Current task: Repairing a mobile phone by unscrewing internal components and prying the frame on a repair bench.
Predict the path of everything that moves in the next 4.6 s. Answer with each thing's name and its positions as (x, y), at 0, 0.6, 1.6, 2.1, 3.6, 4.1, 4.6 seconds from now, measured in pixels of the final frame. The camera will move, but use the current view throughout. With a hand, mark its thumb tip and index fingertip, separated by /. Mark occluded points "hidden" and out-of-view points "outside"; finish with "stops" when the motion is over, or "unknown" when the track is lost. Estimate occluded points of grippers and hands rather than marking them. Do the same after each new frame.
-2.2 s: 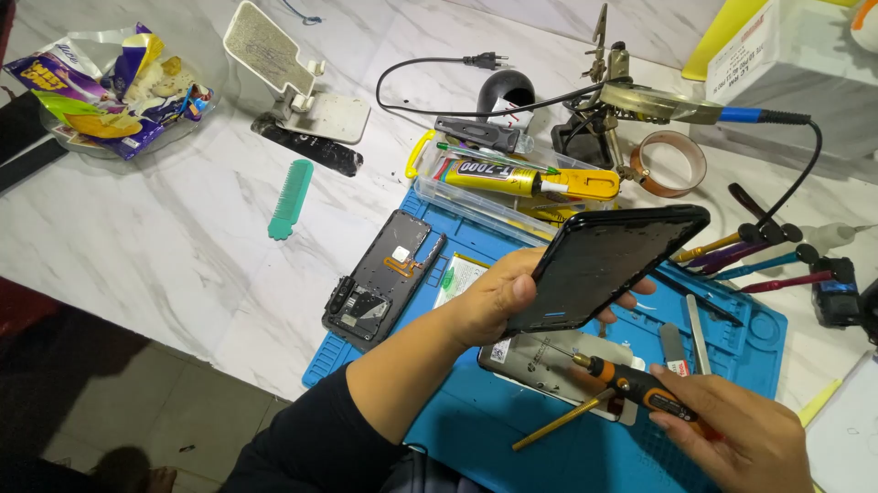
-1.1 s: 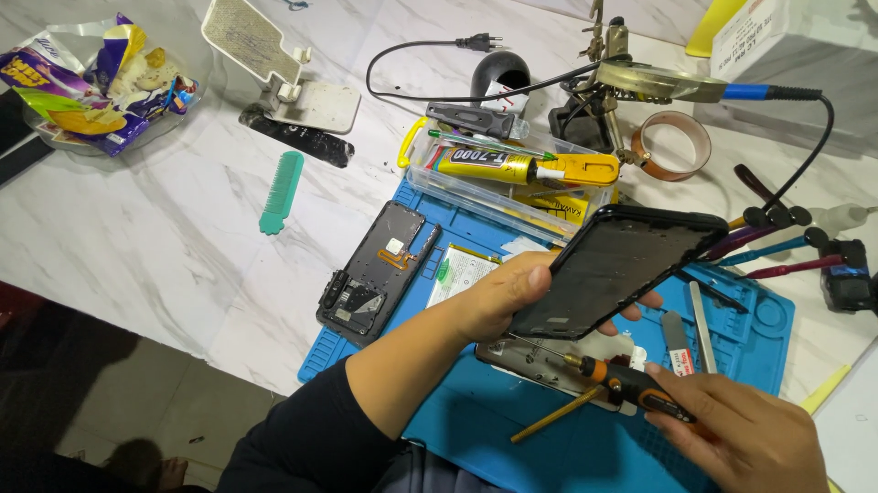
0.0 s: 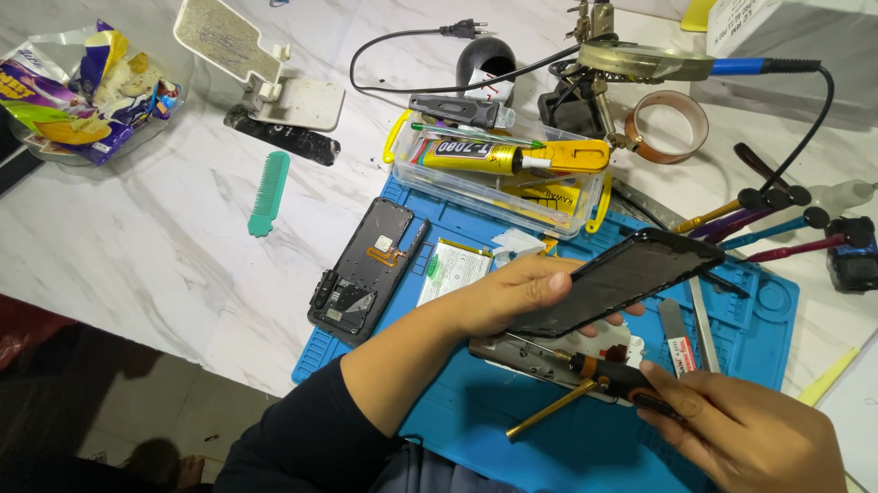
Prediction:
black phone frame: (617, 281) (616, 282) (600, 262) (604, 268) (596, 258) (537, 234) (526, 228)
orange and black rotary tool: (664, 397) (659, 399) (654, 399) (655, 400) (660, 399) (847, 402) outside
left hand: (569, 281)/(631, 299) (566, 276)/(631, 305) (533, 261)/(625, 291) (543, 264)/(629, 287) (526, 266)/(625, 270) (451, 255)/(602, 222) (460, 243)/(585, 210)
right hand: (659, 429)/(645, 365) (651, 427)/(641, 368) (655, 435)/(643, 368) (663, 441)/(648, 370) (645, 426)/(647, 362) (803, 438)/(776, 399) outside

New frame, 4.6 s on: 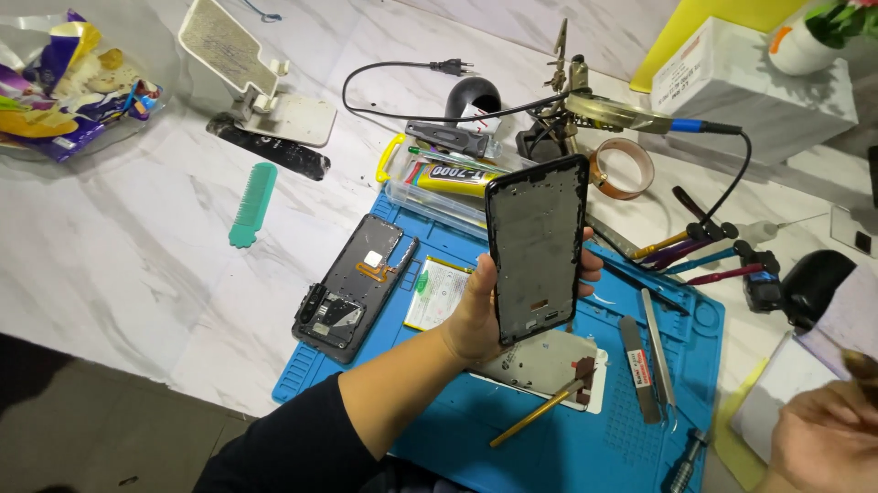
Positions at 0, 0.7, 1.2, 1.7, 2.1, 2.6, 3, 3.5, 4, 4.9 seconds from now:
black phone frame: (536, 249) (525, 246) (531, 251) (537, 228) (564, 241) (578, 256) (571, 256) (572, 258) (589, 264) (577, 252)
orange and black rotary tool: (864, 370) (702, 429) (735, 410) (780, 368) (747, 354) (740, 347) (727, 335) (723, 333) (727, 340) (716, 336)
left hand: (482, 260)/(582, 235) (488, 268)/(564, 226) (495, 275)/(574, 233) (500, 242)/(577, 217) (523, 259)/(599, 239) (533, 262)/(602, 258) (521, 259)/(599, 256) (522, 261)/(604, 260) (549, 268)/(611, 268) (539, 257)/(601, 253)
right hand: outside (682, 429)/(708, 393) (706, 393)/(723, 382) (762, 353)/(766, 347) (723, 339)/(733, 337) (717, 335)/(721, 331) (712, 323)/(708, 324) (708, 324)/(705, 323) (706, 330)/(705, 328) (698, 326)/(702, 328)

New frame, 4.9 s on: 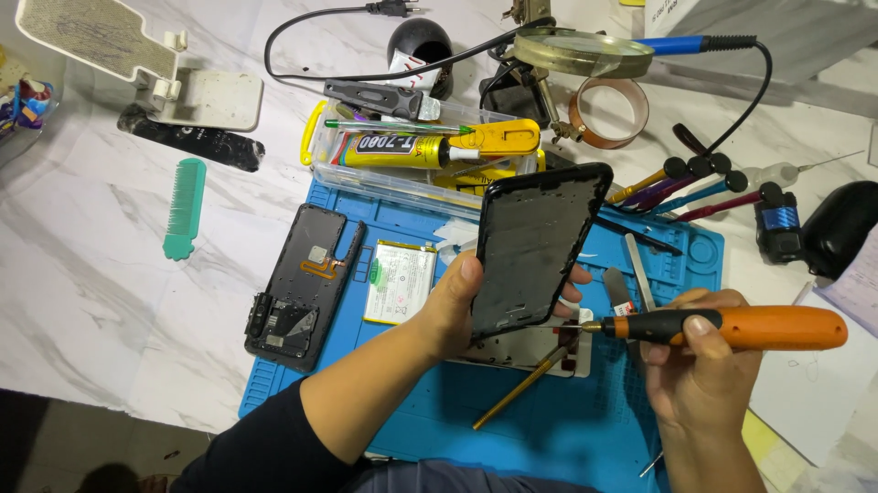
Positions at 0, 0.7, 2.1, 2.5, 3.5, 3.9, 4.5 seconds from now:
orange and black rotary tool: (713, 327) (713, 329) (699, 326) (704, 328) (687, 318) (695, 326) (705, 327)
left hand: (476, 268)/(569, 240) (481, 267)/(570, 245) (461, 246)/(568, 242) (458, 245)/(571, 238) (463, 251)/(569, 244) (467, 249)/(573, 249) (463, 256)/(573, 247)
right hand: (691, 316)/(697, 317) (688, 319)/(696, 319) (674, 316)/(683, 317) (683, 320)/(689, 319) (669, 312)/(672, 309) (667, 317)/(678, 315) (682, 319)/(689, 320)

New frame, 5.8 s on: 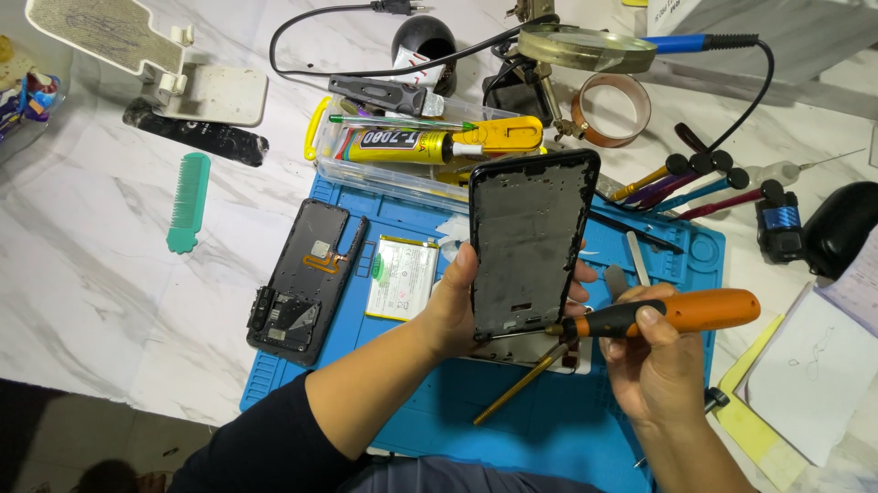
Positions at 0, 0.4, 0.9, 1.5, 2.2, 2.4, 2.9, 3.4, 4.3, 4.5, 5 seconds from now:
black phone frame: (527, 244) (510, 230) (518, 234) (506, 229) (505, 229) (506, 229) (489, 223) (467, 216) stops
orange and black rotary tool: (658, 316) (698, 315) (708, 323) (707, 320) (696, 318) (694, 318) (690, 317) (704, 331) (690, 332) (703, 329) (702, 331)
left hand: (465, 251)/(577, 248) (446, 240)/(565, 228) (453, 252)/(569, 236) (442, 247)/(563, 227) (443, 245)/(561, 226) (443, 245)/(562, 226) (431, 226)/(551, 220) (410, 231)/(526, 206) stops
right hand: (638, 309)/(641, 306) (687, 305)/(685, 303) (687, 314)/(687, 310) (689, 310)/(694, 312) (681, 310)/(684, 310) (681, 310)/(681, 310) (676, 308)/(678, 312) (689, 319)/(691, 326) (676, 324)/(676, 328) (689, 320)/(693, 324) (687, 323)/(689, 328)

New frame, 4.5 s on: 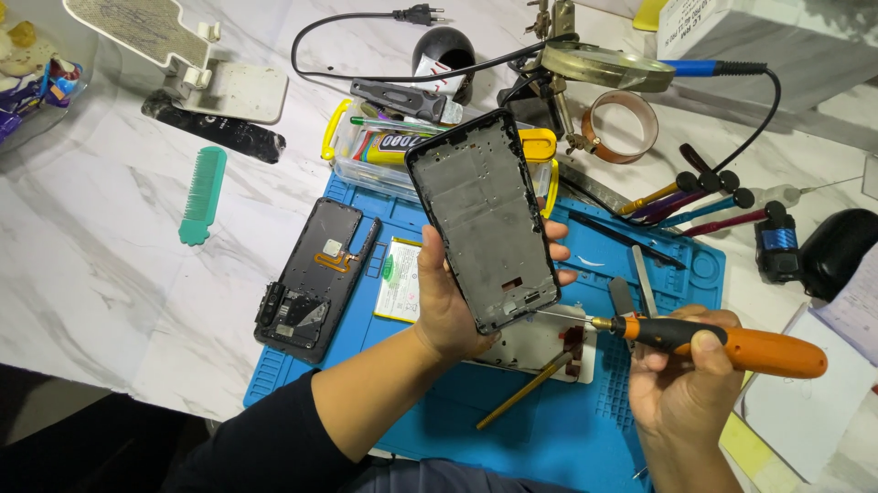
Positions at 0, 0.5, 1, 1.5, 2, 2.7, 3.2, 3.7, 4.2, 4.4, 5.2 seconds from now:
black phone frame: (484, 220) (486, 220) (491, 223) (500, 229) (505, 234) (544, 254) (551, 259) (551, 259) (539, 250) (541, 252) (534, 247)
orange and black rotary tool: (711, 341) (710, 343) (700, 346) (749, 351) (749, 351) (728, 336) (732, 338) (740, 343) (726, 333) stops
left hand: (428, 233)/(543, 212) (430, 231)/(543, 211) (436, 236)/(546, 213) (445, 248)/(553, 220) (452, 256)/(558, 224) (480, 268)/(584, 251) (493, 275)/(588, 255) (497, 271)/(589, 259) (479, 254)/(588, 254) stops
right hand: (697, 332)/(700, 337) (696, 335)/(696, 340) (684, 337)/(683, 341) (745, 337)/(746, 338) (726, 335)/(732, 337) (717, 326)/(710, 329) (706, 327)/(703, 327) (710, 329)/(709, 329) (711, 325)/(706, 326) (706, 319)/(705, 322) (714, 323)/(709, 327)

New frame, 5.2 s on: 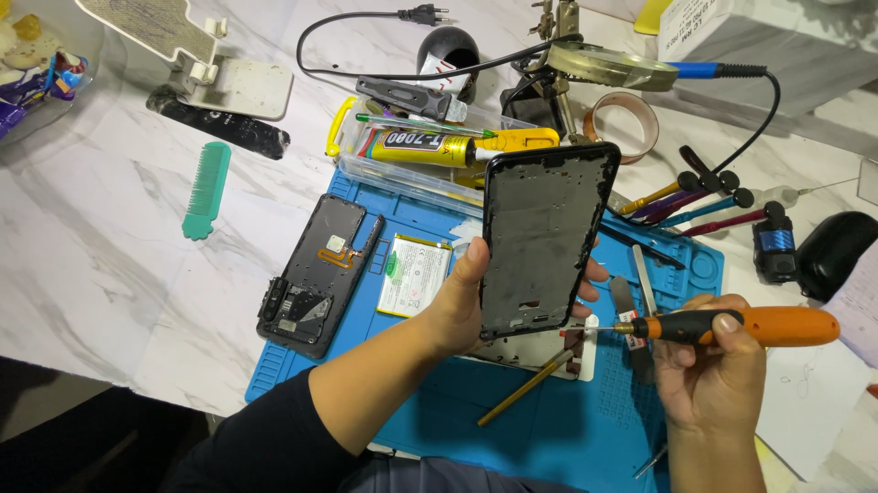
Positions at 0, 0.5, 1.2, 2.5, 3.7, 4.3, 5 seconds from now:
orange and black rotary tool: (728, 327) (726, 329) (738, 335) (727, 341) (753, 349) (756, 352) (747, 349)
right hand: (715, 319)/(711, 323) (710, 321)/(706, 321) (720, 325)/(718, 328) (705, 332)/(706, 332) (723, 342)/(727, 335) stops

